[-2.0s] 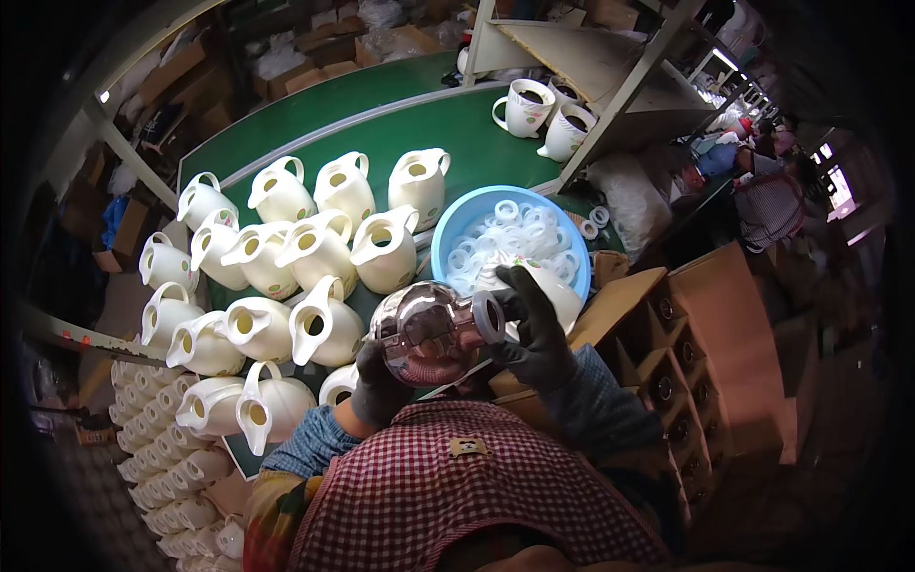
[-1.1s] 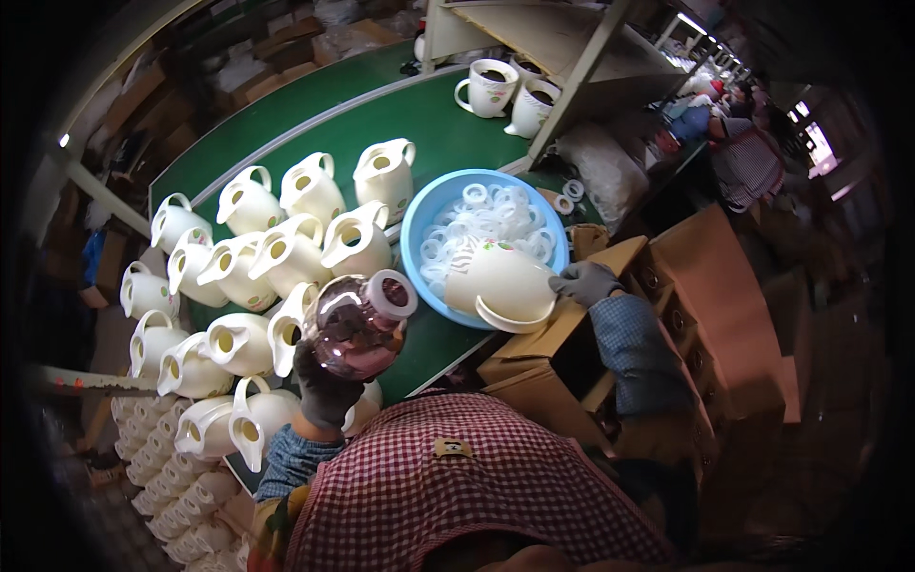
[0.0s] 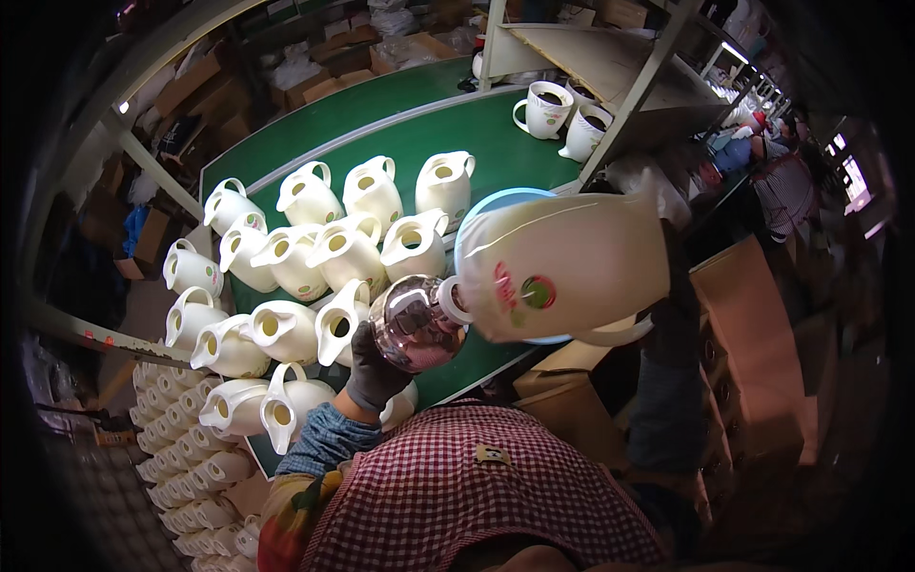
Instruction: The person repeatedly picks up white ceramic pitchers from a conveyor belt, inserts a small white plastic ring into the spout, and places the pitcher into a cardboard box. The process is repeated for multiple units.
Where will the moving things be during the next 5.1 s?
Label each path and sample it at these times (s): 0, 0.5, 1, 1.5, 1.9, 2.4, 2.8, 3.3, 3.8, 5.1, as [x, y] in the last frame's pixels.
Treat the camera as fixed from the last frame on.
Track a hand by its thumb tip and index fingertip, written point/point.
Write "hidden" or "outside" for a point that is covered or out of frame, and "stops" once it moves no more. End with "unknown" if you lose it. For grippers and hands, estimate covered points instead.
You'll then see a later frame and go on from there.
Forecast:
white pitcher shell: [565, 267] [453, 352] [460, 356] [454, 361] [480, 336] [490, 96] [498, 111] [513, 117] [506, 114] [506, 114]
silvered glass flask liner: [419, 323] [485, 345] [483, 354] [478, 361] [498, 334] [482, 83] [499, 107] [507, 108] hidden [509, 103]
silvered glass flask liner: hidden hidden hidden hidden hidden [685, 308] [685, 308] [685, 308] [694, 306] [436, 315]
white plastic ring: [453, 299] hidden hidden hidden hidden hidden hidden hidden hidden [506, 270]
left hand: [360, 322]/[414, 296] [453, 378]/[456, 325] [446, 371]/[447, 322] [437, 371]/[434, 322] [410, 368]/[409, 326] [478, 119]/[481, 107] [502, 125]/[505, 110] [504, 116]/[507, 97] [503, 302]/[523, 275] [394, 319]/[422, 303]
right hand: [656, 298]/[647, 250] [505, 394]/[508, 339] [509, 394]/[525, 315] [509, 405]/[517, 330] [541, 386]/[551, 306] [587, 311]/[591, 284] [594, 315]/[600, 292] [645, 308]/[649, 289] [697, 307]/[708, 287] [515, 279]/[508, 273]

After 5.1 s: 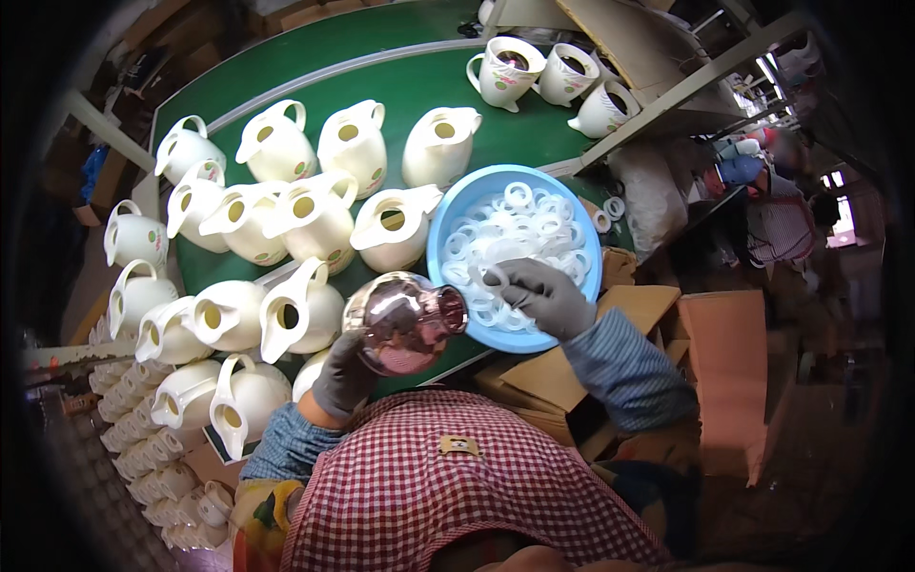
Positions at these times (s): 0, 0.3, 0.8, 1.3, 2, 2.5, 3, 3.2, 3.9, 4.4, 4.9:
white pitcher shell: [437, 146] [437, 146] [437, 146] [438, 148] [496, 258] [426, 353] [425, 355] [427, 328] [557, 110] [579, 110] [575, 110]
silvered glass flask liner: [402, 323] [411, 340] [415, 326] [359, 295] [365, 312] [481, 354] [479, 356] [483, 342] [562, 103] [583, 105] [584, 101]
white plastic ring: [490, 279] [459, 323] [465, 293] [369, 253] hidden hidden hidden hidden hidden hidden hidden
left hand: [353, 330]/[386, 304] [367, 333]/[415, 310] [364, 328]/[414, 301] [304, 301]/[356, 267] [334, 313]/[376, 280] [404, 370]/[411, 318] [426, 371]/[434, 309] [375, 358]/[366, 304] [540, 125]/[553, 122] [561, 124]/[573, 107] [531, 200]/[566, 186]
right hand: [500, 293]/[492, 281] [478, 350]/[464, 323] [459, 358]/[475, 275] [445, 166]/[457, 121] [590, 250]/[582, 179] [485, 407]/[503, 364] [487, 406]/[520, 330] [494, 393]/[539, 318] [501, 350]/[498, 309] [484, 352]/[481, 313] [634, 340]/[640, 330]

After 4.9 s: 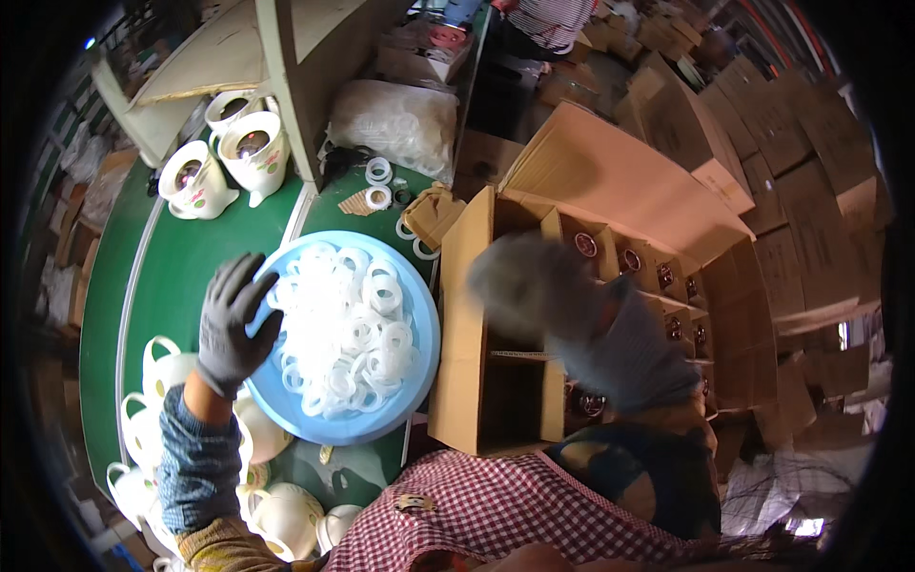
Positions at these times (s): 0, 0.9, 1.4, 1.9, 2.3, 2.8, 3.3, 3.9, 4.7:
silvered glass flask liner: hidden [340, 568] [289, 563] [286, 556] [303, 553] [305, 571] outside [291, 571] outside
white plastic ring: hidden hidden hidden hidden [325, 495] [327, 477] [306, 513] [308, 486] [236, 502]
left hand: [267, 316]/[268, 274] [345, 519]/[340, 458] outside/[286, 534] [295, 553]/[289, 505] [301, 542]/[300, 490] [305, 549]/[303, 491] [296, 548]/[300, 486] [300, 529]/[304, 489] outside/[251, 531]
right hand: [474, 316]/[472, 297] [397, 504]/[344, 490] [334, 380]/[329, 373] [328, 331]/[329, 322] [326, 481]/[321, 478] [322, 466]/[324, 449] [343, 529]/[260, 509] [340, 507]/[264, 481] [205, 400]/[163, 357]

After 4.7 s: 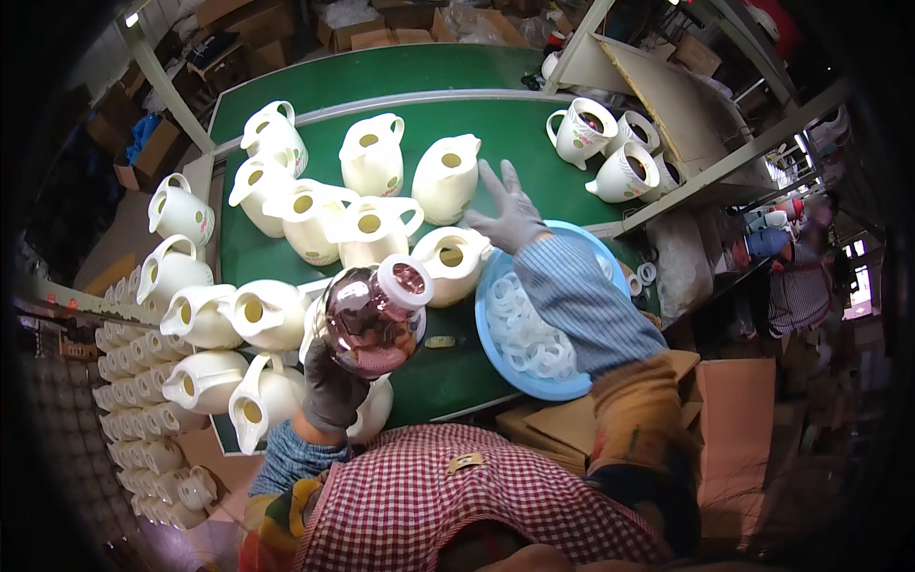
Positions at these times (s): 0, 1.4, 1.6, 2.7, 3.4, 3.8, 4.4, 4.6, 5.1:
white pitcher shell: [445, 177] [465, 383] [462, 380] [507, 125] [527, 116] [534, 122] stops
silvered glass flask liner: [372, 319] [514, 379] [510, 379] [510, 112] [530, 109] [539, 110] stops
silvered glass flask liner: hidden hidden hidden hidden hidden hidden [707, 452] [581, 408] [410, 351]
left hand: [319, 339]/[358, 302] [472, 376]/[481, 324] [474, 356]/[481, 310] [500, 144]/[512, 124] [525, 129]/[534, 108] [525, 256]/[564, 243] [482, 437]/[513, 406] [505, 448]/[538, 376] [354, 360]/[396, 333]
right hand: [468, 217]/[482, 164] [510, 432]/[539, 395] [509, 429]/[548, 379] [527, 382]/[526, 340] [507, 375]/[510, 339] [685, 428]/[688, 430] [717, 477]/[735, 456] [626, 431]/[643, 397] [525, 284]/[533, 269]

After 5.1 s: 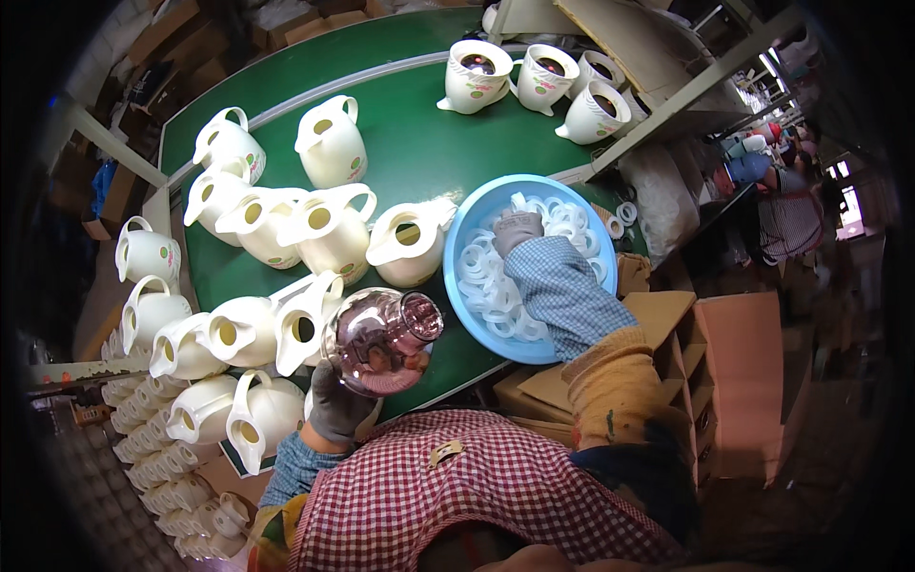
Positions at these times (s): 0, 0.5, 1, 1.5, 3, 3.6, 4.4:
white pitcher shell: [407, 243] [407, 243] [407, 243] [407, 243] [423, 364] [429, 345] [518, 107]
silvered glass flask liner: [379, 340] [416, 344] [433, 367] [391, 356] [484, 352] [489, 339] [530, 97]
white plastic ring: hidden [470, 301] [482, 354] [427, 312] hidden hidden hidden
left hand: [322, 363]/[362, 324] [363, 350]/[418, 312] [385, 345]/[429, 326] [336, 359]/[390, 323] [452, 386]/[444, 319] [420, 366]/[411, 309] [514, 125]/[532, 114]
right hand: [494, 244]/[501, 226] [478, 328]/[475, 303] [481, 388]/[487, 364] [444, 347]/[421, 258] [501, 412]/[512, 361] [518, 400]/[538, 317] [489, 362]/[475, 322]

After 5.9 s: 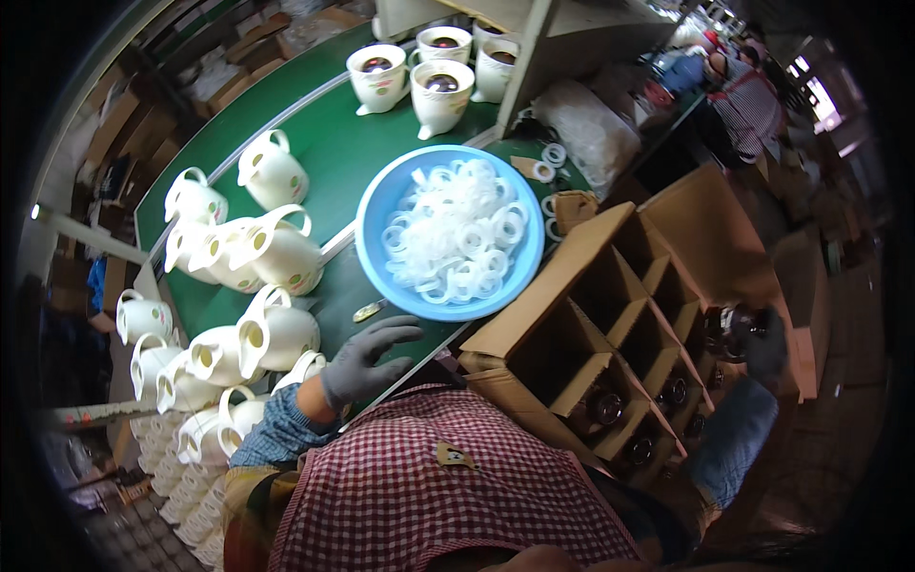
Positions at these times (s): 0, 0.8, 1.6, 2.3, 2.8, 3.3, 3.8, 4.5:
white pitcher shell: [272, 172] [272, 172] [272, 172] [272, 172] [272, 172] [272, 172] [293, 165] [332, 295]
silvered glass flask liner: [733, 332] hidden [338, 324] [341, 333] [323, 328] [298, 308] [308, 317] hidden
white plastic ring: hidden hidden [413, 227] [345, 296] [321, 288] [315, 272] [335, 294] hidden
right hand: [738, 321]/[752, 304] [405, 242]/[408, 222] [414, 228]/[427, 219] [369, 339]/[339, 289] [342, 350]/[312, 275] [301, 206]/[292, 159] [299, 173]/[306, 146] [401, 291]/[392, 225]

